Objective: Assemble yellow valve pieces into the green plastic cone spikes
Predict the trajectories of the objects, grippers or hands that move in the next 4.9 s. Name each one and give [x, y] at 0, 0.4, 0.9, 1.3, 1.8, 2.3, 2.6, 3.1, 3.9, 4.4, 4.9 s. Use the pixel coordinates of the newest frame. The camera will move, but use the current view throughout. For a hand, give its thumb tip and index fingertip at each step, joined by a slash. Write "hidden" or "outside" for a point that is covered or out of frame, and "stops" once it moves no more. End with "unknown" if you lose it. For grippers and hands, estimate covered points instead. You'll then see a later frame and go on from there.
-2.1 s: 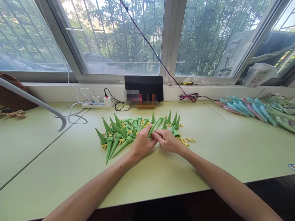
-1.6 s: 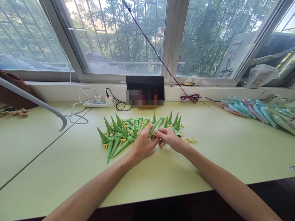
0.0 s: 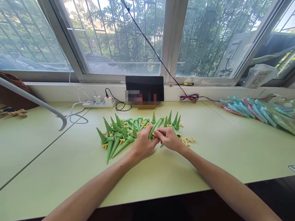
right hand: [154, 132]/[159, 140] [153, 129]/[153, 140] [152, 133]/[153, 140] [151, 137]/[154, 140] [155, 131]/[162, 141] [152, 132]/[153, 141] [152, 133]/[154, 141] [151, 137]/[155, 141] [152, 132]/[154, 140] [152, 134]/[154, 140] [151, 134]/[153, 140]

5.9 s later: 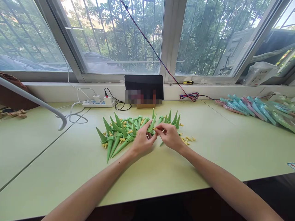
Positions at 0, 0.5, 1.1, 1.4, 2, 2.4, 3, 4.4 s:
green plastic cone spike: [152, 126] [153, 125] [154, 125] [155, 126] [154, 127] [155, 127] [155, 130] [153, 142]
small yellow valve piece: [155, 130] [156, 129] [156, 129] [157, 130] [157, 131] [157, 131] hidden [158, 141]
left hand: [158, 133]/[153, 121] [156, 131]/[154, 123] [156, 131]/[156, 125] [156, 132]/[157, 125] [156, 132]/[157, 127] [156, 133]/[157, 131] [156, 129]/[155, 127] [150, 130]/[152, 130]
right hand: [156, 130]/[155, 131] [157, 129]/[157, 131] [156, 131]/[159, 134] [155, 129]/[159, 134] [155, 130]/[159, 134] [156, 131]/[160, 136] [156, 128]/[158, 135] [159, 130]/[159, 134]

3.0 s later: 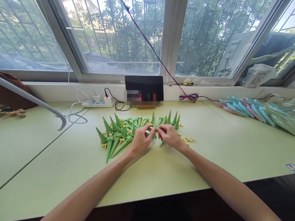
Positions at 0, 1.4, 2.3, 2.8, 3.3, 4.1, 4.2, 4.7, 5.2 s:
green plastic cone spike: [154, 130] [154, 143] stops
left hand: [156, 129]/[155, 127] [150, 130]/[152, 131] [144, 124]/[146, 126] [151, 130]/[152, 130] [153, 131]/[152, 126] [156, 135]/[154, 126] [157, 135]/[155, 126] [157, 134]/[155, 126] [155, 132]/[155, 127]

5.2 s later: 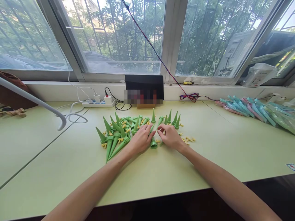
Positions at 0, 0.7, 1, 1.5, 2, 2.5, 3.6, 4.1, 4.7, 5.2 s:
left hand: [155, 131]/[155, 127] [144, 132]/[151, 132] [149, 130]/[152, 132] [148, 133]/[150, 135] [150, 127]/[152, 129] [154, 130]/[156, 129] [156, 134]/[158, 129] [154, 133]/[156, 127] [154, 135]/[156, 129] [154, 134]/[156, 132]

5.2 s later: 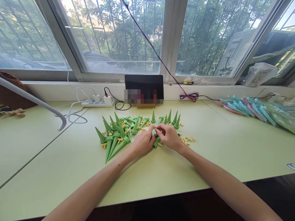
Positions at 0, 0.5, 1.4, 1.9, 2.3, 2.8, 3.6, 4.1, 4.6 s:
left hand: [154, 134]/[156, 132] [154, 134]/[156, 133] [157, 139]/[157, 138] [156, 138]/[158, 137] [156, 138]/[158, 137] [157, 140]/[158, 137] stops

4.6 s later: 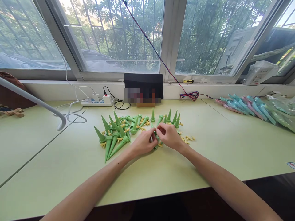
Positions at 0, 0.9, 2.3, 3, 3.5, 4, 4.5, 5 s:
left hand: [155, 140]/[156, 139] [155, 139]/[156, 139] [155, 140]/[155, 139] [155, 139]/[156, 139] [154, 133]/[158, 133] [151, 130]/[153, 131] stops
right hand: [157, 130]/[158, 134] [157, 131]/[159, 134] [158, 131]/[158, 135] [158, 131]/[159, 134] [159, 129]/[160, 133] [159, 134]/[160, 137] [161, 134]/[163, 137] [161, 133]/[164, 137]

